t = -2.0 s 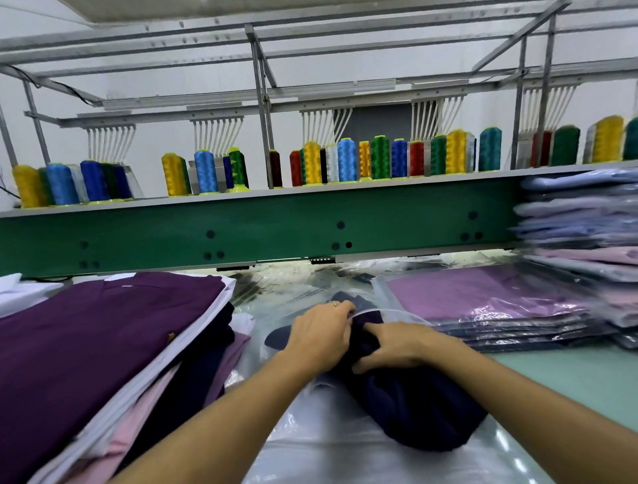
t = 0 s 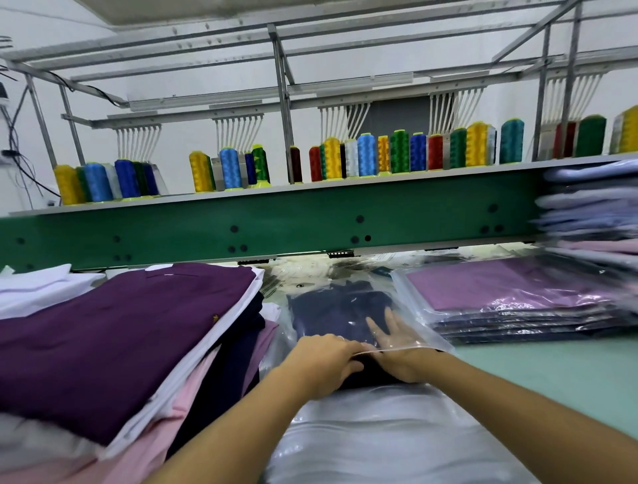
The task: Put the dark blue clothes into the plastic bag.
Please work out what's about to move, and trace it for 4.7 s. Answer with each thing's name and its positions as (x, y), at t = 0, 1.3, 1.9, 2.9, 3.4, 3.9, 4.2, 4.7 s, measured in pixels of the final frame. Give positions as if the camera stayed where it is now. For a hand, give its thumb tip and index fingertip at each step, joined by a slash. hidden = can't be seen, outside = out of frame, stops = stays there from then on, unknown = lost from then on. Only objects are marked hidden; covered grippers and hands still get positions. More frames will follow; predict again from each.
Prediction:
dark blue garment: (344, 329) (344, 329) (356, 343) (362, 348) (362, 355) (363, 360) (363, 350) (350, 338)
clear plastic zip bag: (347, 321) (346, 325) (356, 343) (362, 348) (362, 355) (363, 360) (363, 350) (350, 338)
left hand: (361, 363)/(367, 351) (310, 368)/(314, 353) (286, 384)/(296, 382) (312, 340)/(310, 327) (340, 304)/(336, 289) (340, 306)/(313, 296) (335, 313)/(322, 299) (346, 350)/(337, 332)
right hand: (361, 344)/(369, 315) (419, 363)/(419, 360) (458, 386)/(451, 388) (416, 348)/(411, 343) (345, 309)/(349, 288) (357, 303)/(371, 293) (379, 312)/(381, 306) (352, 365)/(344, 337)

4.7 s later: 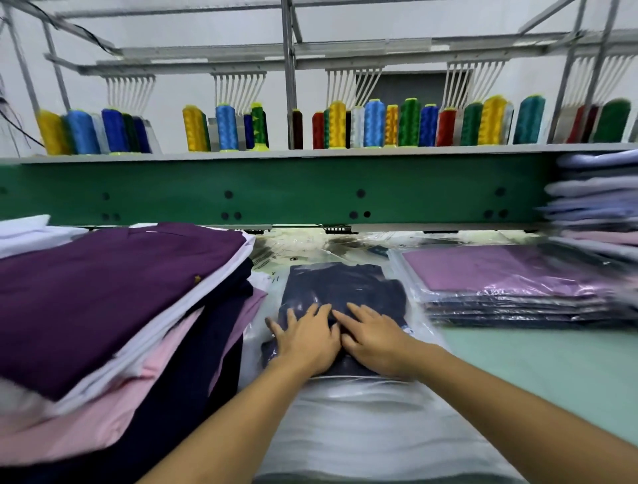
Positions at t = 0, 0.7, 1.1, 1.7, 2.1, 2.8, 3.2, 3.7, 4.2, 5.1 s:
dark blue garment: (341, 311) (341, 321) (344, 317) (356, 312) (359, 310) (344, 315) (346, 309) (350, 304) (345, 302) (354, 222)
clear plastic zip bag: (341, 311) (341, 322) (344, 319) (358, 314) (361, 312) (344, 313) (348, 307) (352, 302) (343, 300) (353, 217)
left hand: (336, 323)/(328, 305) (301, 332)/(273, 314) (296, 328)/(301, 313) (290, 314)/(286, 308) (281, 314)/(264, 320) (272, 306)/(261, 309) (271, 309)/(262, 312) (266, 310)/(260, 317) (349, 288)/(330, 315) (332, 196)/(335, 186)
right hand: (340, 338)/(334, 311) (373, 353)/(377, 314) (370, 361)/(338, 349) (286, 330)/(289, 319) (306, 332)/(314, 333) (405, 333)/(408, 333) (434, 321)/(439, 318) (450, 311)/(453, 309) (419, 326)/(428, 321) (389, 253)/(382, 272)

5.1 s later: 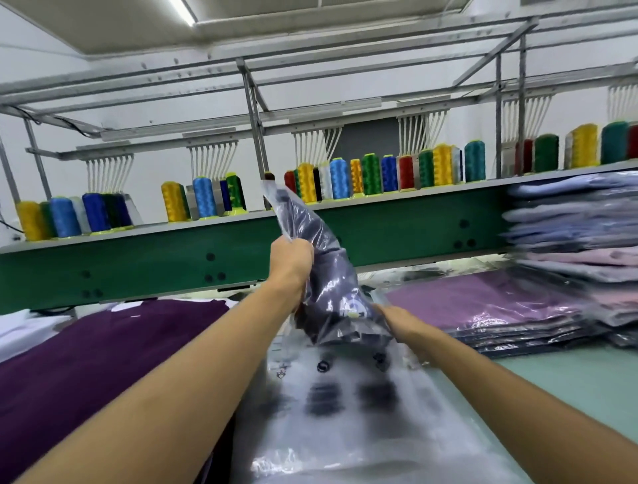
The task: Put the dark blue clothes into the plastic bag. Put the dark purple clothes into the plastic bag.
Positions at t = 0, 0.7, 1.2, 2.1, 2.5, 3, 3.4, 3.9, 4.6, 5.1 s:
dark blue garment: (329, 281) (390, 265) (461, 302) (462, 300) (469, 298) stops
clear plastic zip bag: (327, 277) (390, 263) (461, 301) (463, 299) (469, 297) stops
clear plastic zip bag: (344, 399) (344, 399) (344, 399) (344, 399) (344, 399) (344, 399) (344, 399) (326, 387) (339, 366) (342, 359)
left hand: (305, 261)/(307, 251) (345, 247)/(348, 230) (399, 291)/(385, 272) (453, 287)/(423, 278) (441, 289)/(426, 283) (411, 275)/(406, 274) (359, 341)/(359, 342) (361, 420)/(334, 392) (309, 365)/(307, 376) (324, 365)/(324, 361)
right hand: (367, 303)/(364, 321) (447, 272)/(456, 266) (524, 282)/(531, 263) (477, 284)/(487, 270) (495, 288)/(494, 279) (433, 281)/(436, 281) (385, 339)/(389, 339) (378, 411)/(384, 406) (382, 364)/(383, 360) (391, 329)/(380, 356)

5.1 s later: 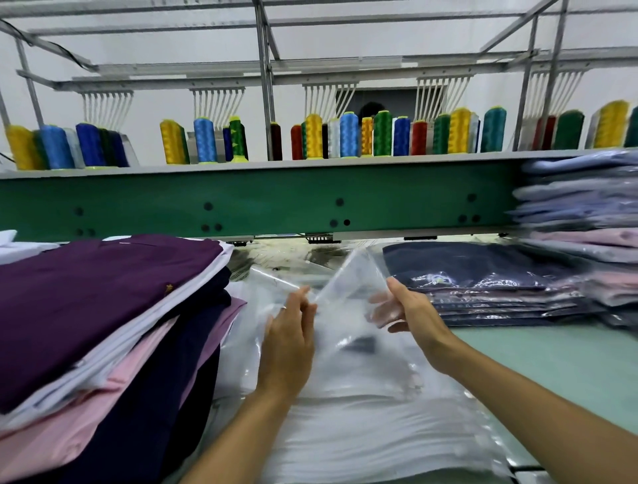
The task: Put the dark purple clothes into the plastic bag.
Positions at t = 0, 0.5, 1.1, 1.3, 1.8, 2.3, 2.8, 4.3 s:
clear plastic zip bag: (334, 309) (320, 332) (316, 331) (315, 329) (324, 321) (331, 321) (329, 316) (324, 328)
left hand: (315, 310)/(316, 307) (344, 345)/(321, 336) (376, 336)/(377, 331) (384, 340)/(382, 329) (339, 341)/(327, 339) (270, 346)/(267, 343) (250, 332)/(251, 333) (276, 347)/(300, 319)
right hand: (387, 282)/(372, 308) (394, 338)/(394, 343) (390, 337)/(390, 332) (386, 333)/(378, 332) (401, 321)/(399, 310) (413, 318)/(407, 312) (423, 313)/(417, 313) (404, 327)/(359, 301)

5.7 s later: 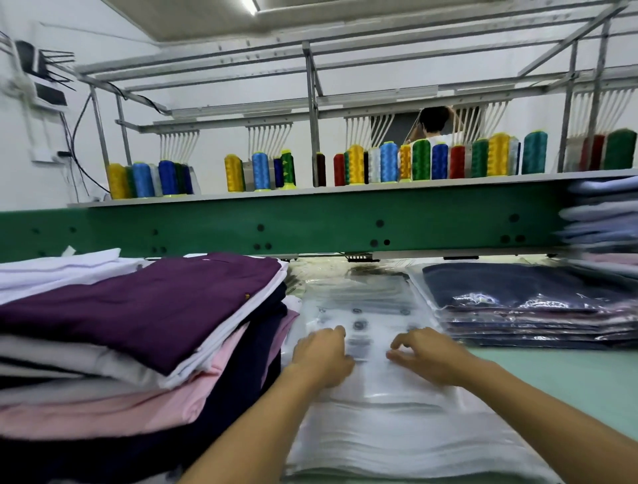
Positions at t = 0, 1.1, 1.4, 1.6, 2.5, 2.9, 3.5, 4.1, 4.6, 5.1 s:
clear plastic zip bag: (364, 337) (342, 314) stops
dark purple garment: (159, 301) (201, 300) (196, 305) (197, 307) (207, 306) (202, 305) (207, 308) (211, 313) (202, 318) (269, 279)
left hand: (345, 354)/(339, 336) (230, 247)/(215, 260) (133, 268)/(101, 264) (129, 268)/(96, 268) (194, 249)/(174, 251) (112, 285)/(90, 287) (212, 259)/(221, 245) (201, 282)/(183, 282) (219, 291)/(192, 303) (294, 213)/(278, 211)
right hand: (387, 352)/(392, 352) (224, 246)/(222, 256) (237, 282)/(276, 255) (239, 280)/(265, 243) (245, 241)/(240, 254) (250, 237)/(238, 257) (254, 255)/(232, 254) (255, 272)/(243, 268) (226, 263)/(229, 265) (292, 235)/(288, 218)

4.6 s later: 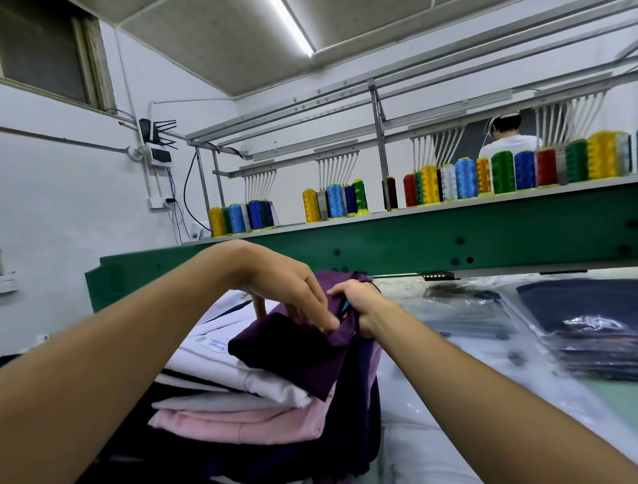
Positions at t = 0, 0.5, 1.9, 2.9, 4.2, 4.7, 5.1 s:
clear plastic zip bag: (477, 349) (477, 349) (466, 357) (483, 307) (477, 317) (477, 299) (465, 312)
dark purple garment: (299, 341) (358, 301) (558, 361) (518, 394) (488, 395) (464, 379) (476, 385)
left hand: (337, 323)/(315, 332) (385, 245)/(367, 243) (429, 356)/(427, 355) (445, 306)/(459, 287) (438, 327)/(463, 304) (430, 321)/(459, 283) (468, 369)/(458, 356)
right hand: (324, 293)/(326, 294) (383, 265)/(377, 249) (545, 303)/(541, 283) (472, 348)/(468, 346) (442, 370)/(429, 358) (488, 336)/(478, 335) (496, 342)/(490, 347)

